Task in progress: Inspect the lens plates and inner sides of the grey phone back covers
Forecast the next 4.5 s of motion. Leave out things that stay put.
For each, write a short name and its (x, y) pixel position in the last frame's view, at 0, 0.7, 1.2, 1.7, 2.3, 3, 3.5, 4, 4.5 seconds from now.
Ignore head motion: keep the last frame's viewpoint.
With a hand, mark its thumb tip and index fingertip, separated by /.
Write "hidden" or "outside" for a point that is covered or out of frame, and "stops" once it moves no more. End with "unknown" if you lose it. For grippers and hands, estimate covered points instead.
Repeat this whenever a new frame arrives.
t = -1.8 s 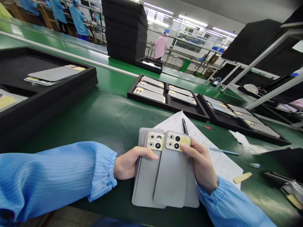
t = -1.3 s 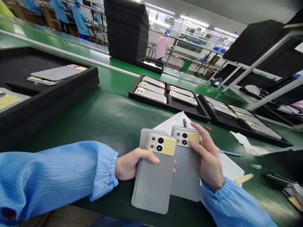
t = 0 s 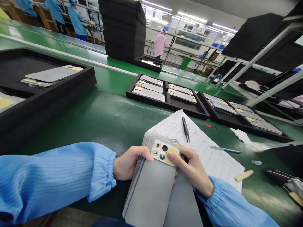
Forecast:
stack of grey phone back covers: (159, 183) (160, 181) (164, 173) (164, 170) (161, 177) (162, 181) (165, 180) stops
left hand: (151, 159)/(174, 164) (157, 163)/(169, 157) (155, 158)/(167, 155) (154, 161)/(173, 158) (158, 159)/(174, 158) (158, 158)/(173, 163) (158, 158)/(169, 156) (159, 162)/(170, 155) (160, 163)/(171, 155)
right hand: (168, 153)/(170, 163) (166, 156)/(164, 155) (180, 144)/(173, 143) (200, 130)/(195, 125) (180, 141)/(169, 145) (171, 148)/(173, 159) (173, 147)/(178, 158) (174, 149)/(172, 153) (171, 152)/(170, 150)

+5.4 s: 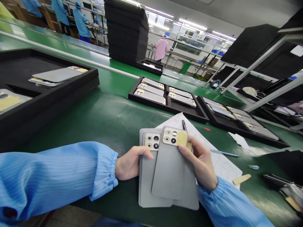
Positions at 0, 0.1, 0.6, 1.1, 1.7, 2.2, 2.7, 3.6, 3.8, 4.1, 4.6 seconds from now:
stack of grey phone back covers: (167, 170) (166, 167) (167, 167) (166, 168) (160, 182) (158, 185) (158, 183) (161, 169) (163, 168) (162, 167) (166, 170)
left hand: (152, 158)/(165, 154) (153, 158)/(166, 154) (161, 161)/(172, 155) (162, 161)/(171, 154) (168, 180)/(177, 161) (169, 185)/(179, 175) (169, 185)/(179, 172) (158, 152)/(168, 151) (159, 151)/(167, 150) (162, 157)/(166, 144) (164, 159)/(167, 144)
right hand: (180, 145)/(178, 141) (189, 141)/(187, 136) (199, 135)/(204, 121) (191, 138)/(185, 133) (174, 150)/(171, 142) (167, 154)/(165, 145) (170, 153)/(165, 145) (166, 153)/(165, 146) (167, 150)/(165, 147) (169, 150)/(167, 146) (170, 149)/(170, 138)

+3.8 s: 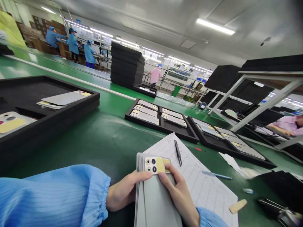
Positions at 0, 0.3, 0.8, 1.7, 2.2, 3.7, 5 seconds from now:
stack of grey phone back covers: (156, 194) (155, 193) (159, 196) (157, 201) (158, 202) (159, 204) (155, 200)
left hand: (152, 174)/(161, 173) (155, 180)/(159, 167) (157, 183)/(160, 166) (158, 190)/(167, 180) (158, 185)/(163, 172) (156, 175)/(160, 168) (158, 194)/(167, 181)
right hand: (160, 173)/(158, 169) (161, 172)/(160, 168) (163, 171)/(163, 160) (170, 169)/(164, 162) (165, 175)/(160, 172) (167, 170)/(163, 166) (173, 166)/(178, 148)

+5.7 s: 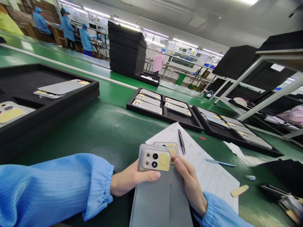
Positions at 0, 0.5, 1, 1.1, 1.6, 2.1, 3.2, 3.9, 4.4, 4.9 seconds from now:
stack of grey phone back covers: (159, 188) (158, 188) (161, 189) (160, 189) (165, 183) (164, 183) (162, 186) (162, 188) stops
left hand: (162, 175)/(168, 160) (155, 171)/(170, 169) (161, 175)/(169, 163) (161, 175)/(167, 159) (155, 173)/(165, 161) (156, 174)/(164, 163) (160, 179)/(171, 168) (162, 177)/(171, 164) (156, 160)/(165, 157) (160, 166)/(166, 155)
right hand: (173, 159)/(163, 157) (164, 164)/(163, 159) (165, 160)/(162, 156) (165, 161)/(162, 155) (186, 155)/(181, 148) (190, 150)/(186, 142) (181, 155)/(178, 144) (174, 157)/(171, 145) (171, 158)/(165, 151) (169, 160)/(166, 152)

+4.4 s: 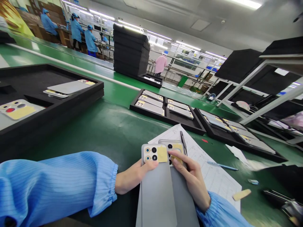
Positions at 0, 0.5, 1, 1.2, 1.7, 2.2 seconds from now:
stack of grey phone back covers: (165, 188) (164, 188) (164, 190) (167, 189) (169, 185) (167, 180)
left hand: (159, 160)/(168, 158) (162, 166)/(169, 156) (161, 163)/(170, 157) (159, 158)/(167, 158) (162, 166)/(168, 154) (161, 165)/(166, 156)
right hand: (174, 159)/(168, 152) (171, 161)/(168, 153) (168, 166)/(168, 161) (169, 162)/(167, 159) (175, 159)/(171, 150) (184, 153)/(184, 142)

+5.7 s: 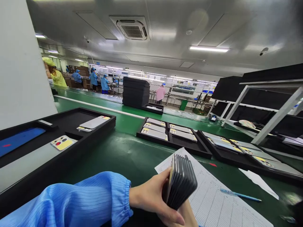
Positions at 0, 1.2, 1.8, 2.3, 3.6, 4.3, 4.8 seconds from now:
stack of grey phone back covers: (180, 182) (158, 203) (158, 209) (156, 209) (156, 208) (156, 207) (163, 201)
left hand: outside/(185, 177) (157, 206)/(172, 199) (153, 194)/(166, 202) (153, 194)/(165, 200) (151, 193)/(161, 198) (151, 192)/(161, 196) (151, 189)/(157, 191)
right hand: (157, 203)/(156, 185) (166, 187)/(168, 174) (161, 199)/(163, 178) (160, 198)/(162, 178) (161, 196)/(162, 179) (162, 193)/(161, 180) (174, 177)/(171, 171)

